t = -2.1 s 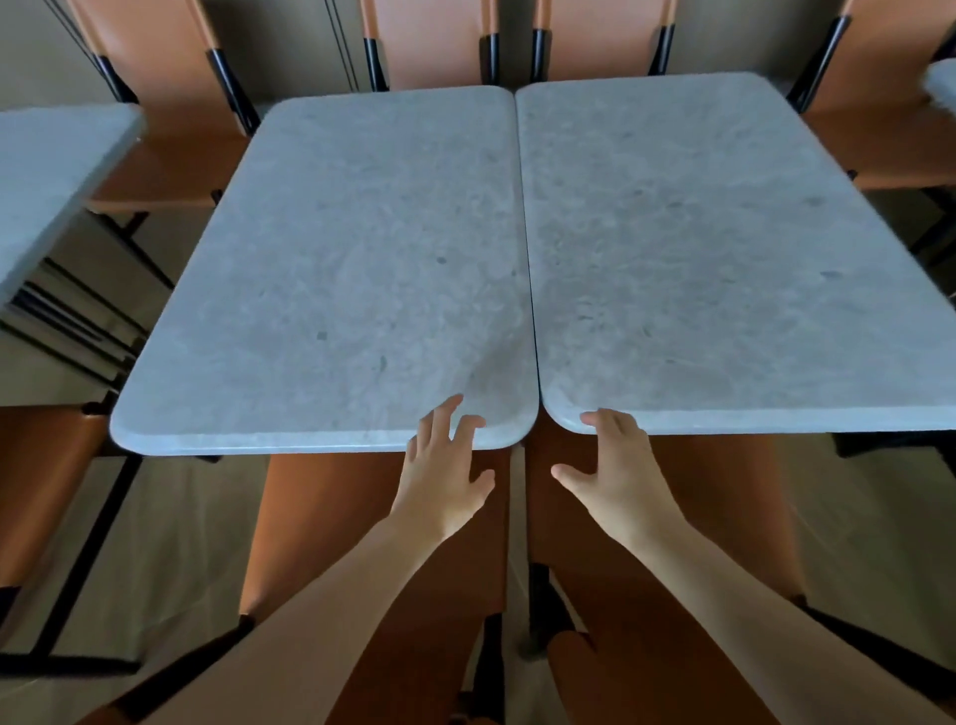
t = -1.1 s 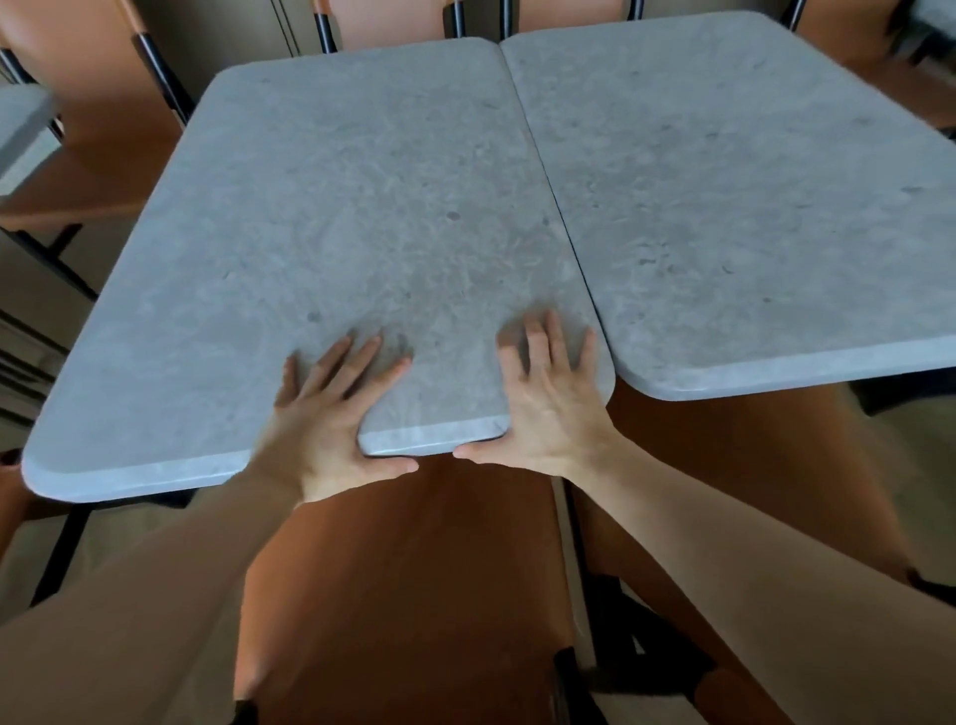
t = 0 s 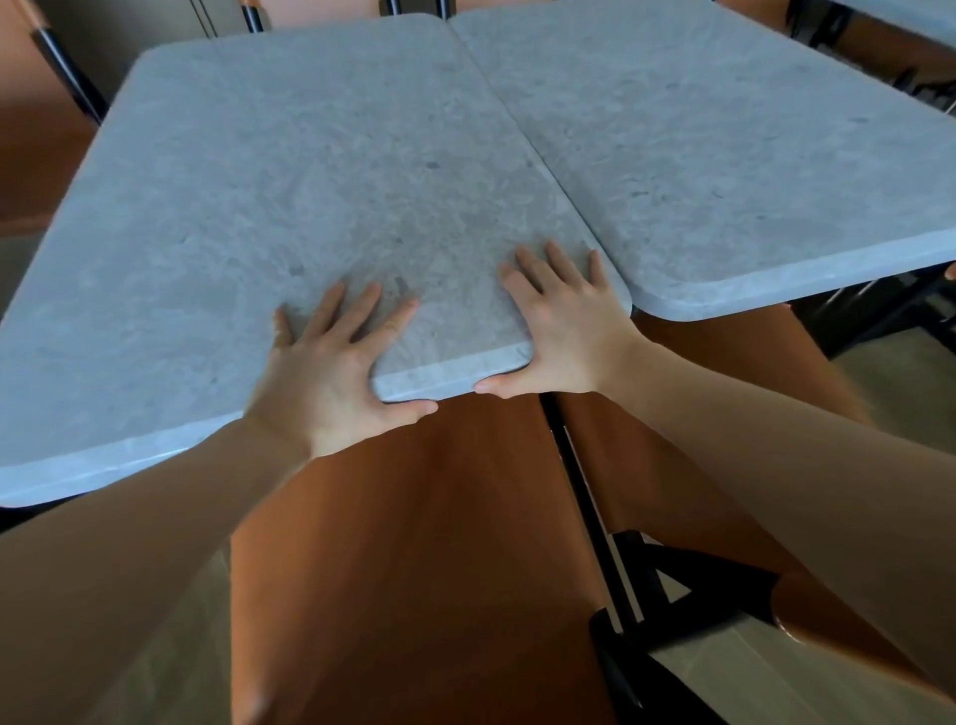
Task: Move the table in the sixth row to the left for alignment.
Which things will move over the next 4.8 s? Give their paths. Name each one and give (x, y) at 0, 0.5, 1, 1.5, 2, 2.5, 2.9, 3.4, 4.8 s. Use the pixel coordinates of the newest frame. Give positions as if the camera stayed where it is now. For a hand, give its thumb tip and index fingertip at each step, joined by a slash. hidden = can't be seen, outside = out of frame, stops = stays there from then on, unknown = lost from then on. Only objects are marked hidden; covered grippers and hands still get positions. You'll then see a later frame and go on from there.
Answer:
grey marble-top table: (299, 202) (310, 206) (304, 180) (284, 200) (262, 192) (248, 179) (245, 122) (217, 95) (218, 106)
left hand: (435, 405)/(407, 291) (436, 401)/(409, 288) (352, 411)/(317, 306) (295, 440)/(268, 329) (281, 412)/(257, 305) (275, 409)/(256, 301) (278, 411)/(254, 307) (274, 404)/(250, 295) (271, 389)/(254, 306)
right hand: (479, 392)/(506, 275) (482, 389)/(511, 279) (478, 386)/(510, 268) (433, 400)/(451, 279) (413, 377)/(431, 261) (411, 377)/(431, 262) (415, 382)/(447, 279) (398, 367)/(428, 252) (406, 389)/(429, 248)

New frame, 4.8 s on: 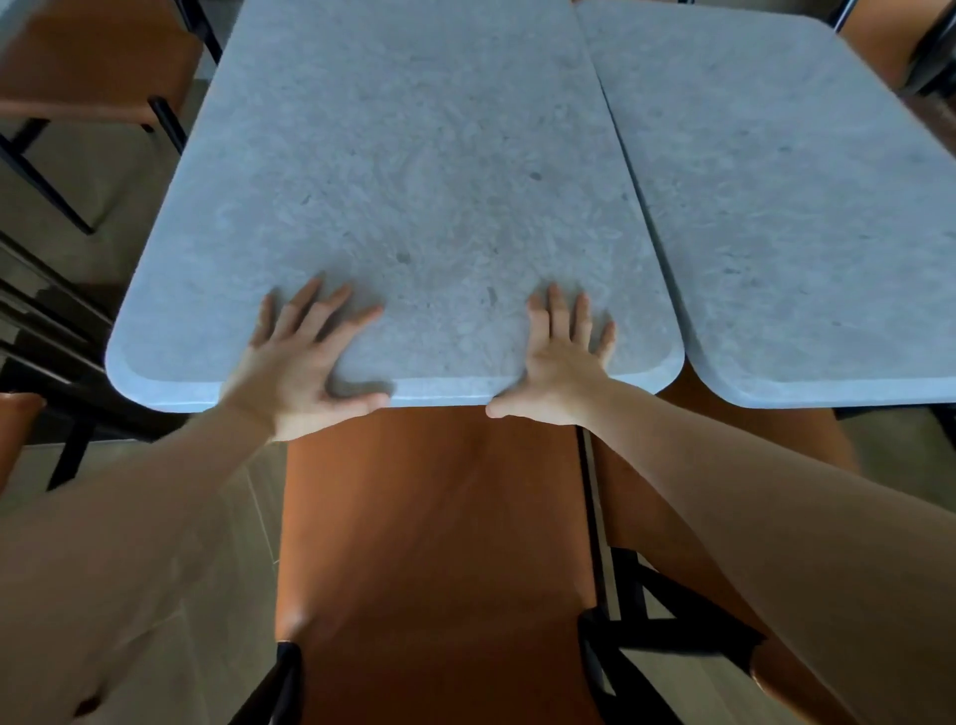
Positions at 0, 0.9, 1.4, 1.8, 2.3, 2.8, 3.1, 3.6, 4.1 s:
grey marble-top table: (403, 149) (531, 169) (491, 171) (467, 171) (451, 176) (448, 186) (445, 176) (443, 165) (443, 165)
left hand: (384, 395)/(373, 309) (431, 352)/(391, 407) (443, 347)/(443, 370) (417, 343)/(425, 362) (426, 340)/(421, 354) (434, 360)/(435, 375) (433, 362)/(437, 379) (447, 378)/(454, 393) (706, 355)/(714, 350)
right hand: (491, 413)/(535, 288) (612, 357)/(626, 378) (587, 352)/(558, 407) (577, 344)/(555, 351) (569, 352)/(557, 357) (584, 373)/(567, 376) (587, 374)/(572, 378) (593, 373)/(580, 378) (728, 373)/(704, 373)

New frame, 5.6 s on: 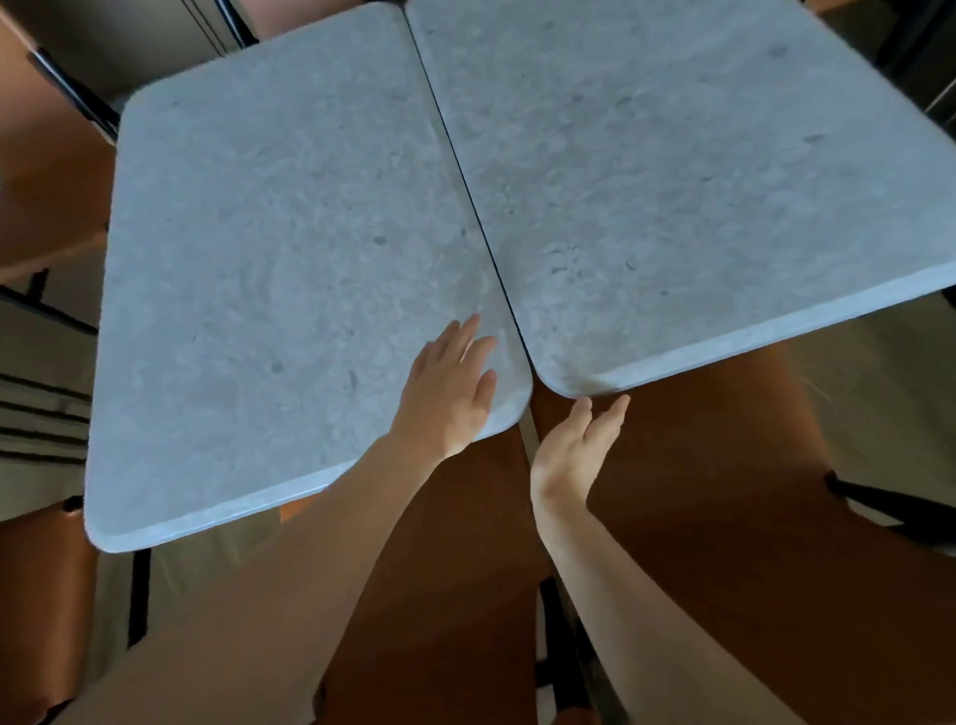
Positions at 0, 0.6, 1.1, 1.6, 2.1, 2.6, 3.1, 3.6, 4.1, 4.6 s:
left hand: (489, 369)/(492, 334) (497, 345)/(530, 310) (497, 340)/(530, 306) (497, 339)/(531, 305) (494, 338)/(525, 308) (509, 330)/(523, 312) (553, 320)/(525, 302) (553, 322)/(530, 304) (581, 341)/(534, 324) (602, 327)/(582, 353)
right hand: (593, 402)/(630, 398) (546, 391)/(599, 400) (542, 403)/(599, 408) (485, 352)/(535, 327) (584, 310)/(614, 278) (581, 318)/(609, 286) (668, 321)/(637, 292) (669, 327)/(641, 293) (681, 330)/(651, 311) (822, 303)/(825, 308)

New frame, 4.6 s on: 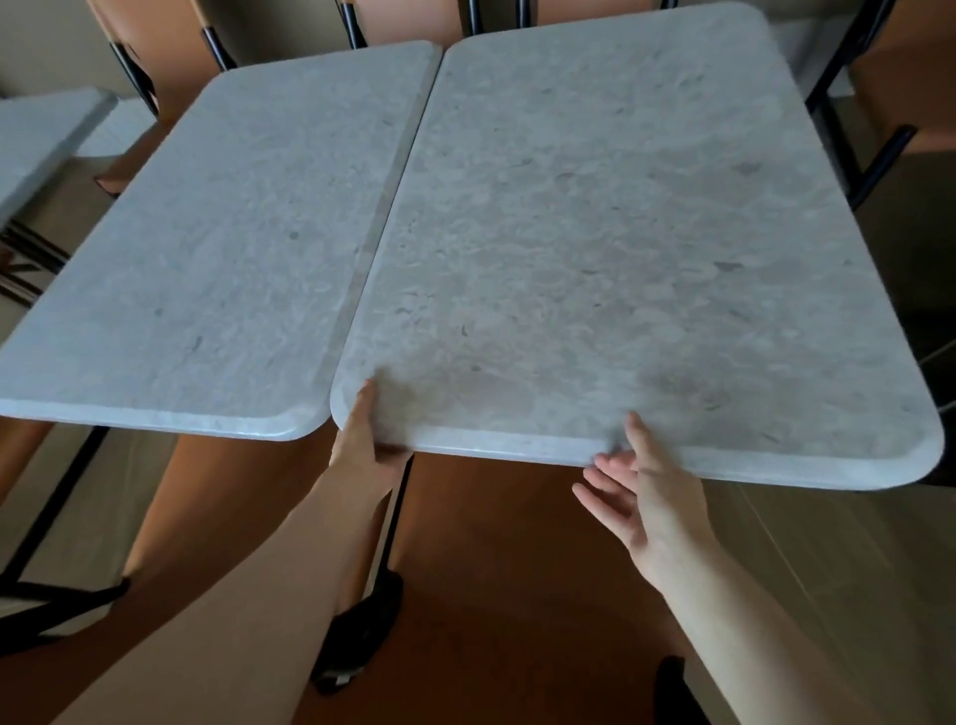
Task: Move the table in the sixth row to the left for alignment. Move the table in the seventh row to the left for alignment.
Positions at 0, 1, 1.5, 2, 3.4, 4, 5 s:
grey marble-top table: (612, 217) (614, 210) (604, 216) (610, 213) (614, 227) (598, 250) (598, 250)
left hand: (389, 376)/(387, 398) (402, 409)/(398, 424) (399, 398)/(399, 425) (463, 405)/(482, 414) (519, 434)/(526, 443) (808, 382)/(824, 374) unknown
right hand: (613, 440)/(609, 446) (678, 421)/(661, 431) (693, 422)/(666, 430) (747, 426)/(731, 434) (727, 446)/(705, 459) (932, 399)/(857, 389) unknown

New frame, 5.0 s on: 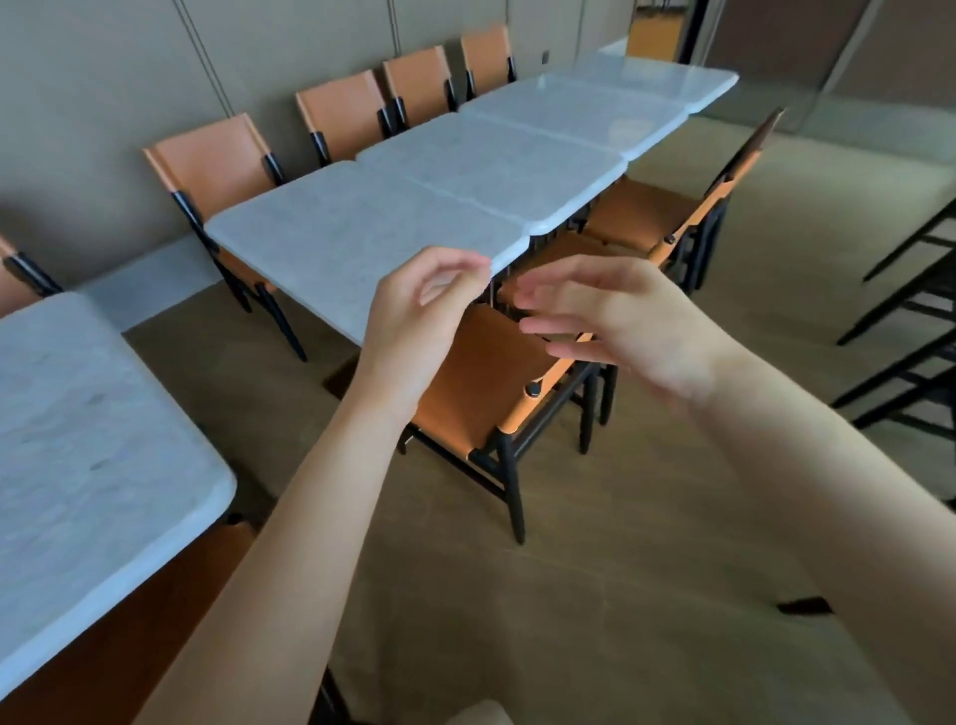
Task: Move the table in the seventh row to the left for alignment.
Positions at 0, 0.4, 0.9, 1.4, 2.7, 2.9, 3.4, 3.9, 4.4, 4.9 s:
grey marble-top table: (490, 164) (490, 164) (490, 164) (490, 164) (490, 164) (490, 164) (490, 164) (490, 164) (490, 164) (495, 184)
left hand: (483, 266)/(491, 264) (570, 212)/(579, 209) (596, 132)/(600, 133) (567, 198)/(563, 194) (587, 217)/(569, 202) (587, 216)/(570, 202) (600, 186)/(599, 188) (601, 166)/(582, 168) (586, 170)/(567, 172) (593, 201)/(559, 187)
right hand: (538, 293)/(518, 287) (628, 216)/(609, 216) (662, 127)/(649, 129) (616, 166)/(605, 166) (601, 187)/(599, 177) (601, 188)/(597, 176) (613, 179)/(601, 171) (619, 178)/(598, 158) (606, 191)/(585, 166) (604, 191)/(584, 166)

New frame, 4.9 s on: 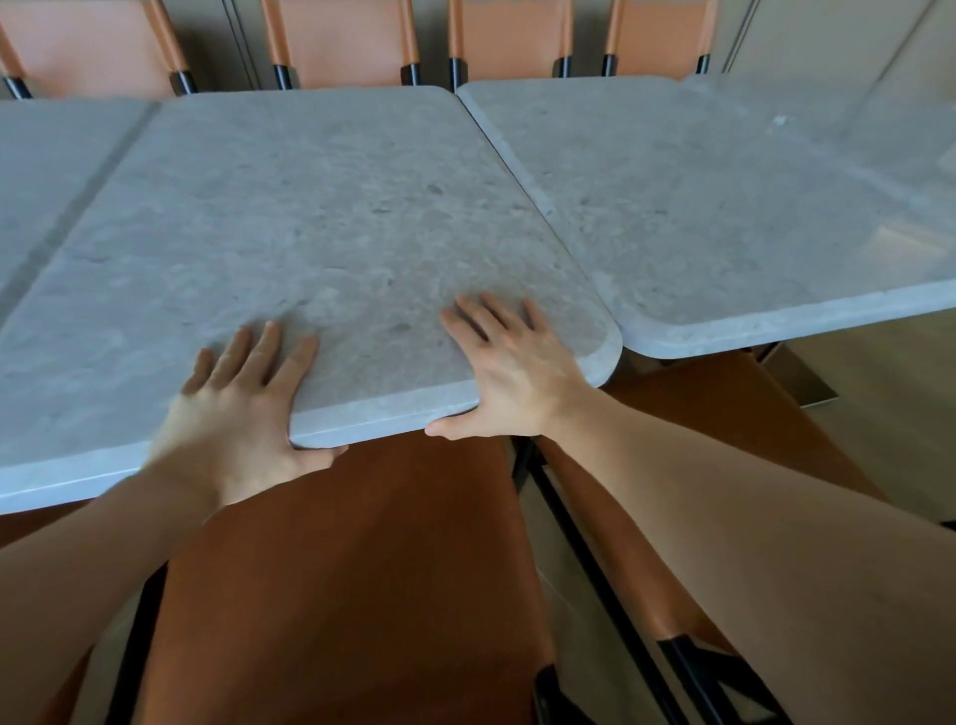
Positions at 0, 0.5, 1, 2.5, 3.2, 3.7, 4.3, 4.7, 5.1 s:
grey marble-top table: (299, 247) (288, 248) (305, 236) (206, 232) stops
grey marble-top table: (45, 179) (45, 179) (45, 179) (45, 179) outside outside outside stops
left hand: (347, 451)/(302, 341) (341, 444)/(307, 331) (345, 434)/(306, 318) outside outside outside outside outside outside
right hand: (427, 432)/(450, 310) (428, 426)/(447, 307) (428, 419)/(453, 310) outside outside outside outside outside outside

